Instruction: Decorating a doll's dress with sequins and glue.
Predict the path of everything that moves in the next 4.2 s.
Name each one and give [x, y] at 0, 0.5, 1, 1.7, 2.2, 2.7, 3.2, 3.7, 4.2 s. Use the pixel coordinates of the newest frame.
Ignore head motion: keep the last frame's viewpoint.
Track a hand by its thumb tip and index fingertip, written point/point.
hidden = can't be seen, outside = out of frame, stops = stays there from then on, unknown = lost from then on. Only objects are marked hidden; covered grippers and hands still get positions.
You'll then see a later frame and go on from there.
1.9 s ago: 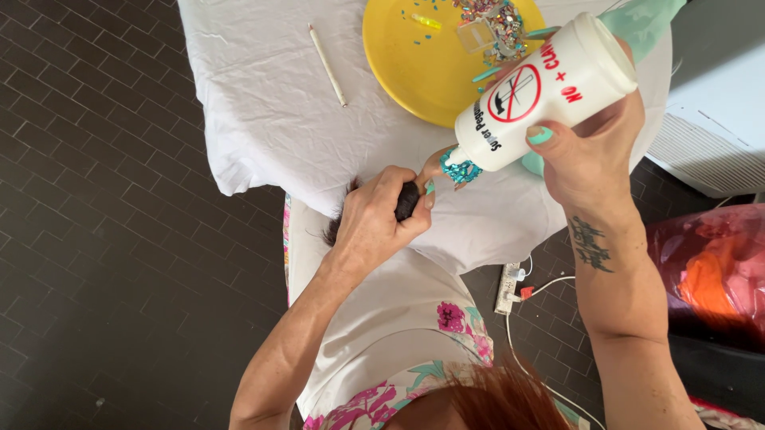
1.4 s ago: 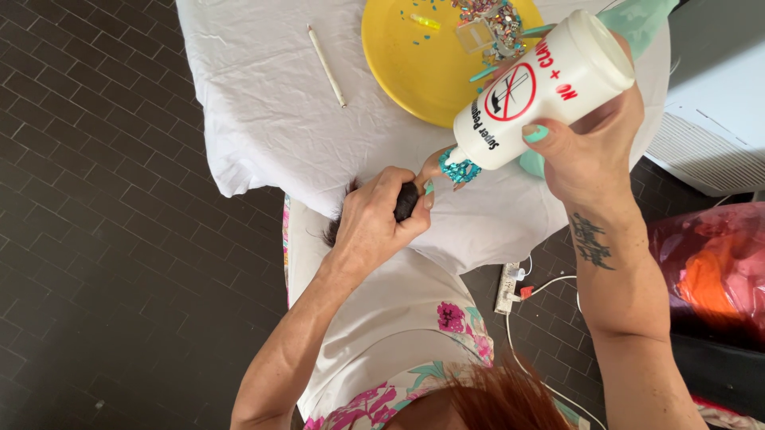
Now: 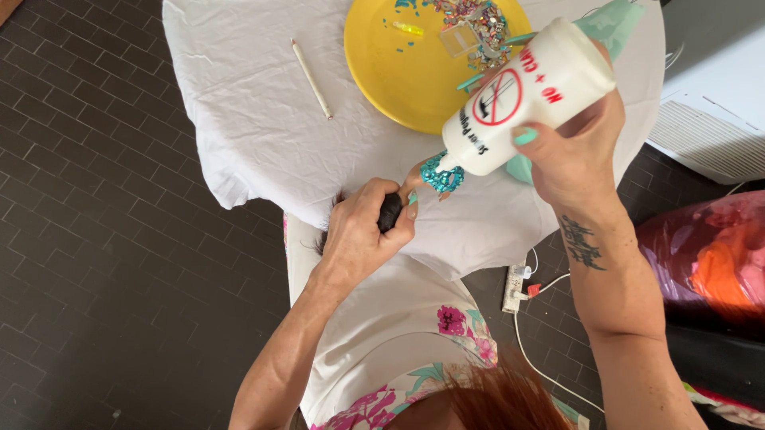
white glue bottle: [526, 100] [562, 35] [571, 40] [585, 62] [531, 86] [511, 93] [512, 93] [510, 96] [555, 94]
doll in turquoise sequin dress: [445, 174] [470, 135] [472, 135] [467, 136] [447, 168] [445, 172] [445, 172] [445, 173] [456, 141]
right hand: [520, 132]/[545, 45] outside outside [606, 86]/[552, 28] [512, 127]/[499, 63] [493, 139]/[481, 63] [494, 140]/[484, 66] [489, 146]/[478, 77] [543, 138]/[538, 42]

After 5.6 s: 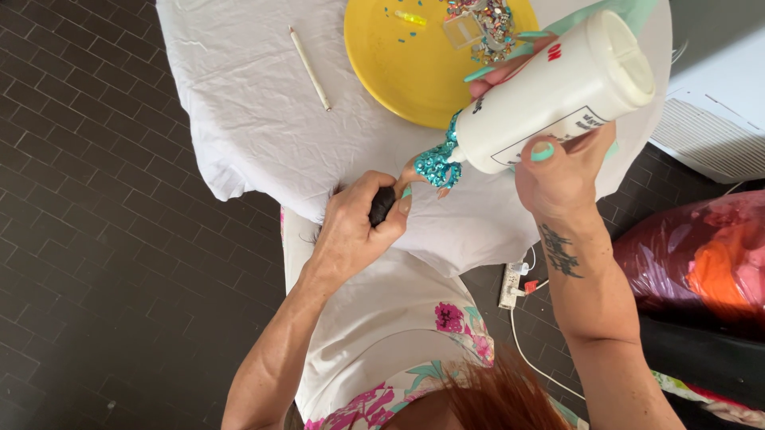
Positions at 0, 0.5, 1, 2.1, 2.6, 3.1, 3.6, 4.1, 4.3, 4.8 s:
white glue bottle: [552, 96] [566, 91] [577, 104] [580, 108] [562, 114] [584, 108] [599, 145] [559, 180] [555, 185] [551, 182]
doll in turquoise sequin dress: [452, 136] [457, 132] [460, 132] [458, 131] [453, 130] [460, 127] [462, 117] [462, 112] stops
right hand: [534, 149]/[531, 49] [554, 147]/[542, 47] [565, 164]/[567, 57] [564, 178]/[569, 61] [538, 180]/[541, 72] [571, 176]/[579, 60] [577, 201]/[608, 90] [524, 224]/[588, 139] [517, 220]/[584, 140] [508, 224]/[581, 142]

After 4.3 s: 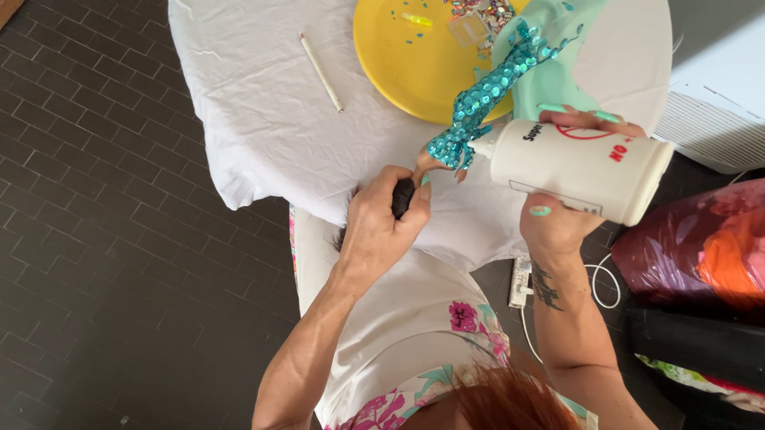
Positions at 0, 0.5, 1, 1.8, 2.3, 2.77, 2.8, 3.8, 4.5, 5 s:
white glue bottle: [577, 168] [572, 167] [576, 168] [594, 169] [569, 168] [572, 170] [570, 168] [570, 169] [580, 170] [640, 161]
right hand: [542, 204]/[603, 124] [532, 209]/[600, 127] [533, 210]/[605, 130] [554, 210]/[619, 126] [526, 212]/[600, 127] [527, 213]/[603, 129] [525, 213]/[601, 129] [523, 210]/[600, 131] [541, 212]/[608, 128] [626, 210]/[648, 113]

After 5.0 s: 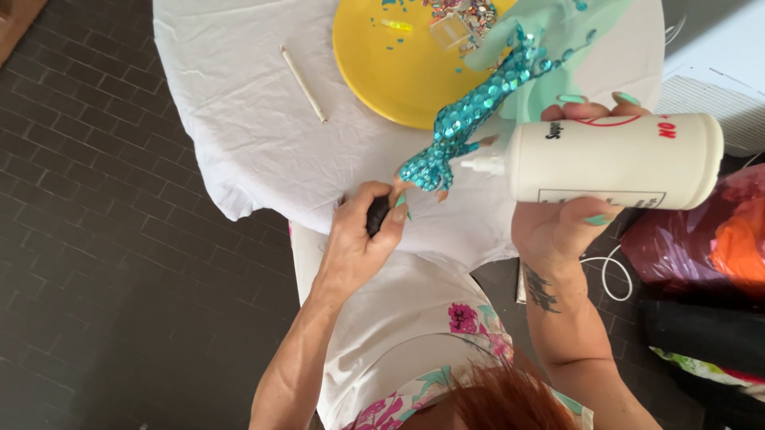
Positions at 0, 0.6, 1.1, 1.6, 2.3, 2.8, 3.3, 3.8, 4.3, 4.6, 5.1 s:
white glue bottle: [612, 161] [570, 169] [572, 164] [573, 166] [572, 167] [571, 175] [572, 174] [569, 173] [575, 194] [615, 199] [623, 216]
doll in turquoise sequin dress: [458, 121] [454, 122] [454, 122] [448, 124] [447, 124] [446, 125] [445, 125] [429, 127] [419, 122] [391, 110] [449, 108]
left hand: [401, 209]/[393, 206] [397, 210]/[387, 206] [397, 209]/[387, 205] [390, 209]/[386, 207] [390, 211]/[386, 206] [389, 212]/[387, 208] [389, 211]/[387, 207] [377, 213]/[375, 215] [376, 212]/[375, 200] [385, 214]/[371, 202] [406, 210]/[384, 196]
right hand: [598, 213]/[621, 110] [550, 223]/[582, 124] [557, 216]/[588, 119] [560, 220]/[580, 121] [560, 221]/[583, 123] [560, 229]/[581, 134] [563, 226]/[582, 132] [569, 232]/[573, 123] [560, 251]/[592, 139] [607, 266]/[625, 138] [600, 280]/[641, 160]

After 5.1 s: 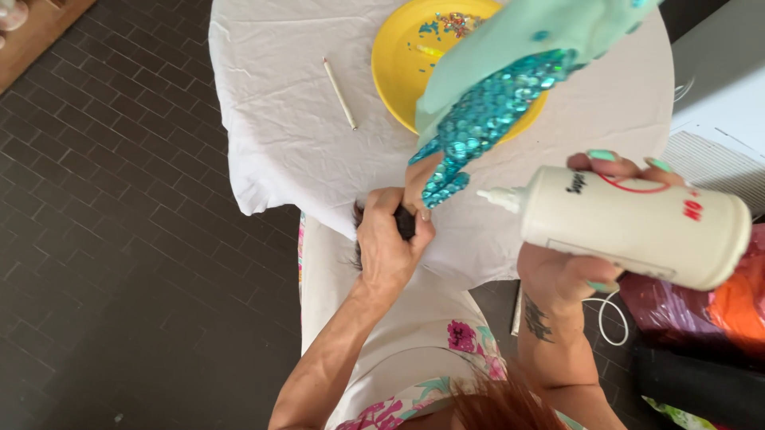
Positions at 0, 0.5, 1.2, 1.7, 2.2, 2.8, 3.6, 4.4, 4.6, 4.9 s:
white glue bottle: [631, 225] [649, 237] [624, 161] [584, 146] [576, 146] [589, 142] [555, 136] [584, 129] [584, 129] [601, 126]
doll in turquoise sequin dress: [473, 125] [512, 132] [519, 124] [508, 118] [507, 116] [507, 118] [500, 115] [506, 115] stops
left hand: [423, 215]/[403, 200] [434, 210]/[423, 196] [447, 199]/[431, 187] stops
right hand: [608, 279]/[649, 178] [613, 296]/[685, 178] [602, 219]/[644, 107] [552, 200]/[590, 97] [539, 199]/[582, 99] [551, 197]/[594, 92] [503, 190]/[545, 90] [529, 175]/[580, 81] [539, 182]/[584, 81] [547, 172]/[601, 75]

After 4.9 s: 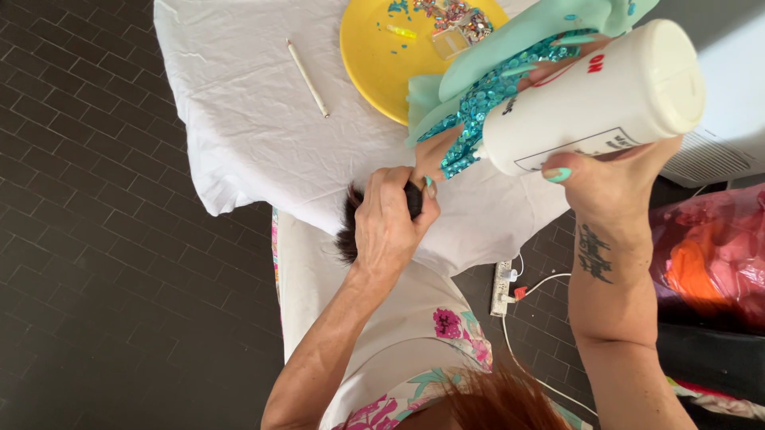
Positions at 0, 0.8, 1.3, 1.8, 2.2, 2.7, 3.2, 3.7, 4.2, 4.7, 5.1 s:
white glue bottle: [591, 104] [612, 103] [609, 123] [613, 146] [574, 130] [557, 131] [637, 135] [649, 151] [610, 150] [583, 147] [576, 150]
right hand: [537, 155]/[587, 51] [557, 180]/[604, 47] [554, 213]/[595, 73] [547, 233]/[590, 95] [528, 210]/[570, 76] [518, 209]/[559, 83] [580, 212]/[634, 75] [620, 224]/[680, 88] [568, 209]/[638, 89] [547, 208]/[607, 95] [543, 210]/[601, 100]

